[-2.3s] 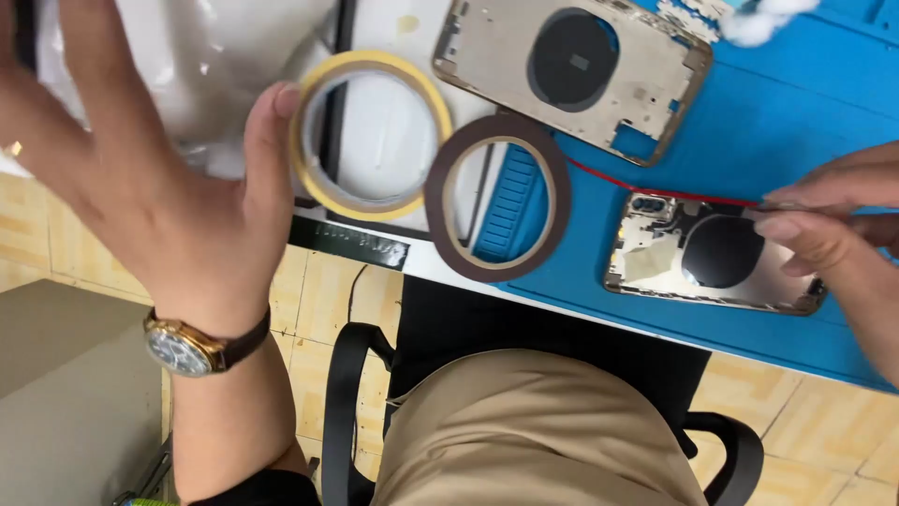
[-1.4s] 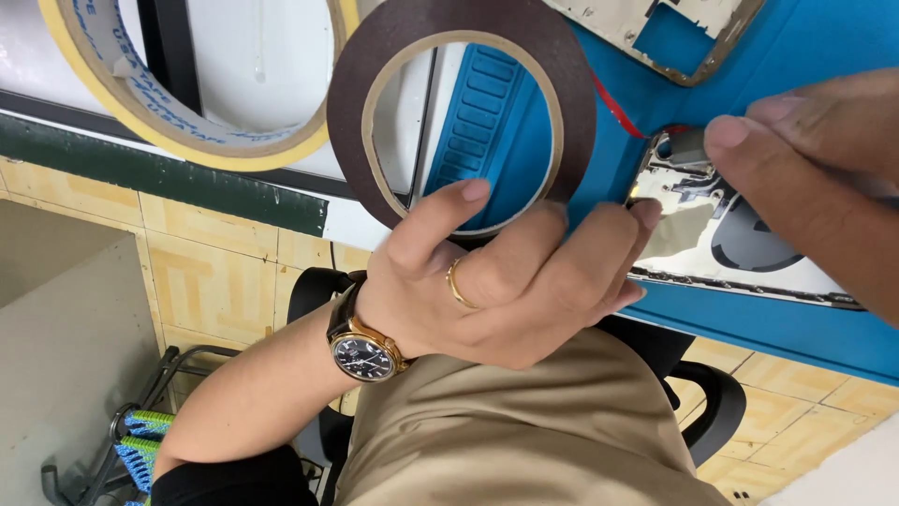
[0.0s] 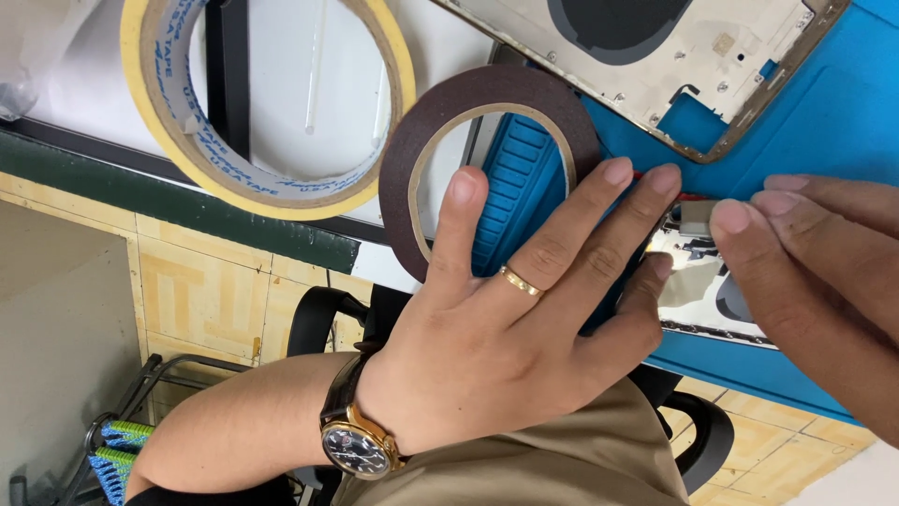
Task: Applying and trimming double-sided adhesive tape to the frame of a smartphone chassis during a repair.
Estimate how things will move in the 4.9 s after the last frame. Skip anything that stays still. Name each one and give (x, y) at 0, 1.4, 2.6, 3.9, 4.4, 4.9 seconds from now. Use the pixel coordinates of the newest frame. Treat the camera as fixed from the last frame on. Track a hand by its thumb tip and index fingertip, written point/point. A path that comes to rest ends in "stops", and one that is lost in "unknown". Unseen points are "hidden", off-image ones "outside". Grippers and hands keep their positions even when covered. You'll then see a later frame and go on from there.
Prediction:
roll of thin red double-sided tape: (489, 180) (489, 180) (447, 225) hidden hidden (471, 191)
gold phone chassis with red-taped edge and masking tape patch: (751, 278) (726, 287) (747, 319) hidden hidden (746, 295)
small single-edge razor blade: (697, 216) (692, 325) (640, 392) hidden hidden hidden
left hand: (667, 286)/(639, 291) (494, 178)/(458, 26) (640, 323)/(627, 254) unknown
right hand: (761, 293)/(719, 217) (712, 358)/(726, 307) (633, 373)/(666, 371) unknown

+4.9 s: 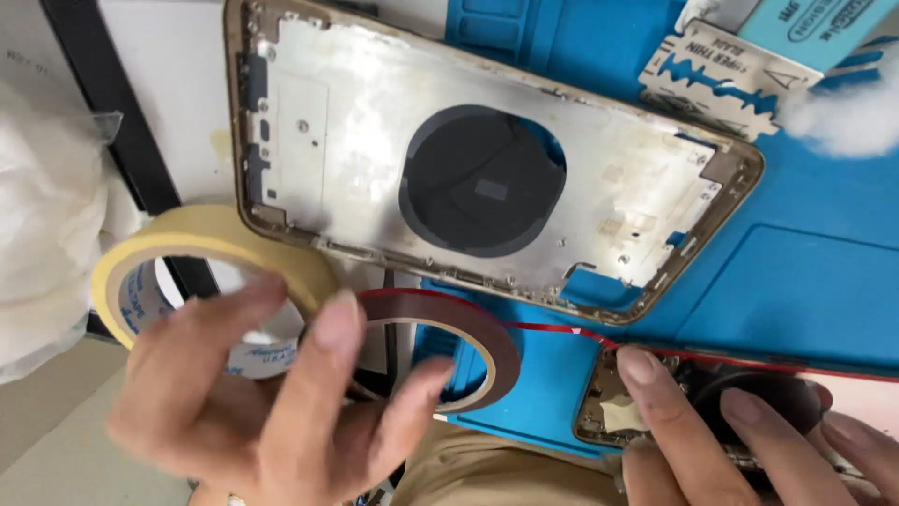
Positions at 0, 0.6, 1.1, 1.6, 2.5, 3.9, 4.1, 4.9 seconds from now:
roll of thin red double-sided tape: (419, 351) (354, 464) outside outside outside outside outside outside
gold phone chassis with red-taped edge and masking tape patch: (751, 410) (731, 470) (755, 504) (746, 432) (746, 432) hidden (784, 296) (728, 367)
left hand: (440, 370)/(350, 324) (291, 373)/(317, 335) (152, 430)/(148, 376) outside outside outside outside outside
right hand: (628, 445)/(627, 369) (591, 452)/(624, 471) outside/(649, 502) outside outside unknown

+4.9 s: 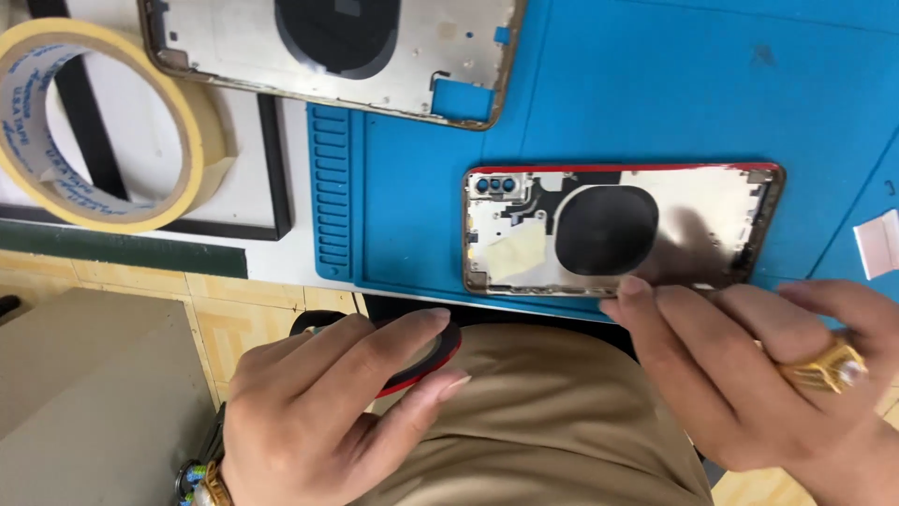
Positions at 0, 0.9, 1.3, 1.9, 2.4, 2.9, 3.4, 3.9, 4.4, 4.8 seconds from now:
roll of thin red double-sided tape: (400, 358) (445, 351) (191, 153) (273, 119) stops
gold phone chassis with red-taped edge and masking tape patch: (621, 231) (594, 245) (570, 247) (582, 273) (594, 285) (602, 284) (608, 279) (615, 275) (621, 271) (624, 264)
small single-edge razor blade: (878, 245) (878, 245) (889, 242) (856, 298) (811, 231) (795, 208) (793, 199) (786, 217) stops
left hand: (456, 375)/(433, 325) (489, 399)/(480, 295) (228, 218)/(192, 154) (661, 291)/(691, 218) (699, 263)/(752, 186) (707, 273)/(750, 178) (713, 268)/(752, 172) (714, 262)/(753, 166) (712, 258)/(754, 161) (714, 252)/(757, 164)

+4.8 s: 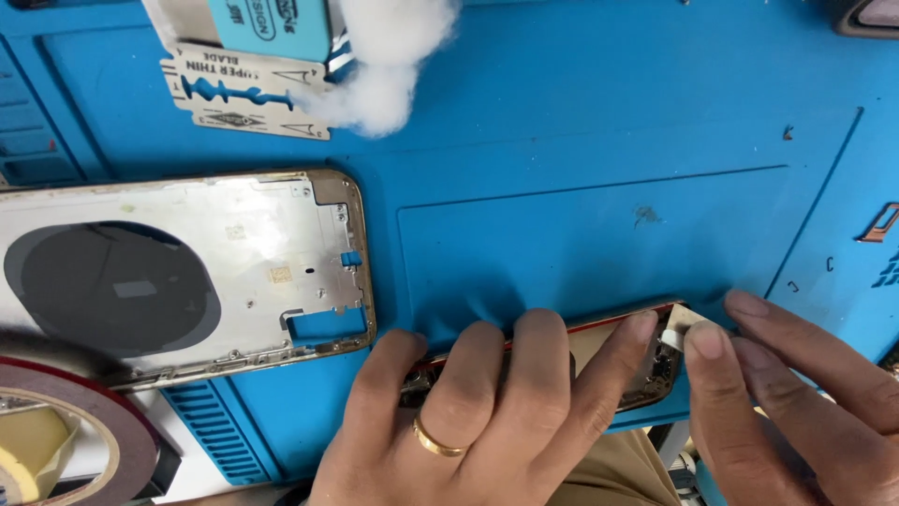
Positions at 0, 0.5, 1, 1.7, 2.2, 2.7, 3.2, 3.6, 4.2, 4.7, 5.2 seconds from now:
roll of thin red double-sided tape: (39, 447) (39, 447) (39, 447) (39, 447) (39, 447) (39, 447) (39, 447) (39, 447) outside outside outside
gold phone chassis with red-taped edge and masking tape patch: (541, 365) (545, 365) (550, 369) (546, 365) (557, 369) (550, 376) (560, 382) (565, 408) stops
small single-edge razor blade: (681, 327) (688, 325) (694, 326) (732, 361) (786, 389) (810, 375) (801, 372) (806, 379) (763, 278) (794, 359) (794, 359)
left hand: (620, 384)/(641, 315) (615, 381)/(644, 312) (623, 390)/(649, 312) (648, 392)/(654, 304) (728, 376)/(716, 342) (682, 353)/(716, 309) (689, 448)/(686, 440) outside outside outside outside
right hand: (689, 419)/(677, 347) (688, 384)/(691, 316) (690, 360)/(703, 315) (722, 478)/(727, 382) (720, 393)/(768, 372) (727, 368)/(769, 345) (721, 357)/(763, 336) (725, 332)/(775, 331) (761, 290)/(783, 259) (756, 438)/(780, 412) outside

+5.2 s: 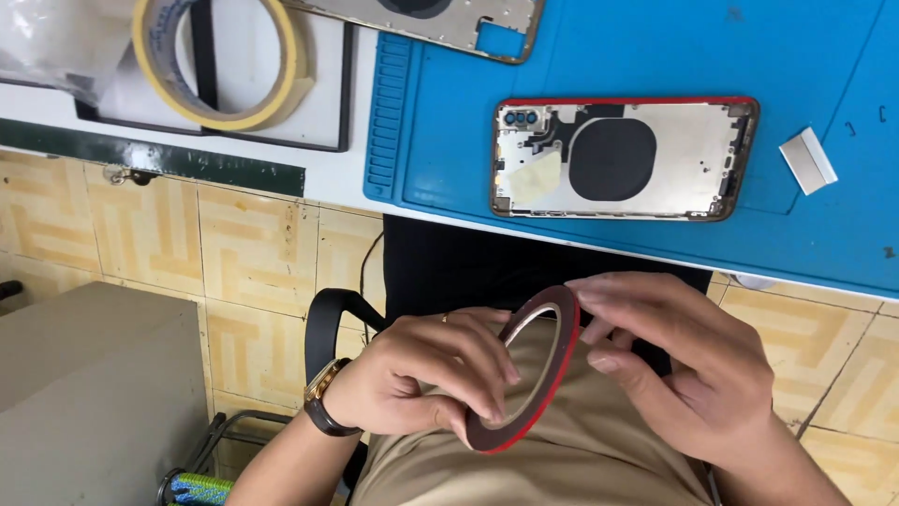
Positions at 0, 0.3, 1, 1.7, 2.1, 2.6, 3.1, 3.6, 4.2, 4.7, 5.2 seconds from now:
roll of thin red double-sided tape: (523, 368) (537, 377) (547, 327) (507, 312) (520, 307) (526, 303) (524, 302) (525, 300) (531, 300) hidden hidden
left hand: (460, 426)/(494, 422) (458, 401)/(483, 403) (547, 328)/(549, 328) (538, 317)/(547, 300) (555, 313)/(558, 293) (564, 308)/(564, 288) stops
right hand: (603, 353)/(592, 303) (603, 350)/(595, 323) (605, 344)/(598, 324) outside outside outside outside outside outside outside outside

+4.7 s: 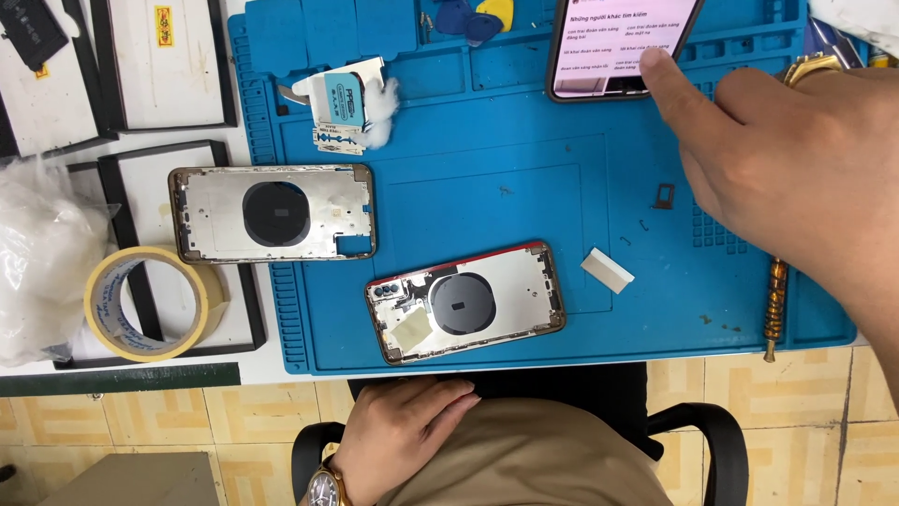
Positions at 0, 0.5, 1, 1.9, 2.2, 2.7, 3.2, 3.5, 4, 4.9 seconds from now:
roll of thin red double-sided tape: hidden hidden hidden hidden (455, 406) (449, 440) (452, 447) (448, 441) (347, 435) (296, 397)
left hand: (473, 404)/(470, 385) (476, 404)/(471, 386) (477, 402)/(473, 384) (479, 400)/(476, 384) (488, 428)/(484, 419) (447, 475)/(436, 455) (461, 475)/(448, 458) (465, 464)/(459, 437) (392, 478)/(412, 426) (320, 404)/(383, 368)
right hand: (685, 118)/(649, 60) (692, 97)/(632, 25) (690, 95)/(622, 26) (677, 141)/(609, 87) (545, 404)/(510, 357) (500, 458)/(516, 453) (495, 461)/(493, 450) (503, 437)/(502, 433) (578, 371)/(579, 380) (583, 326)/(589, 332)

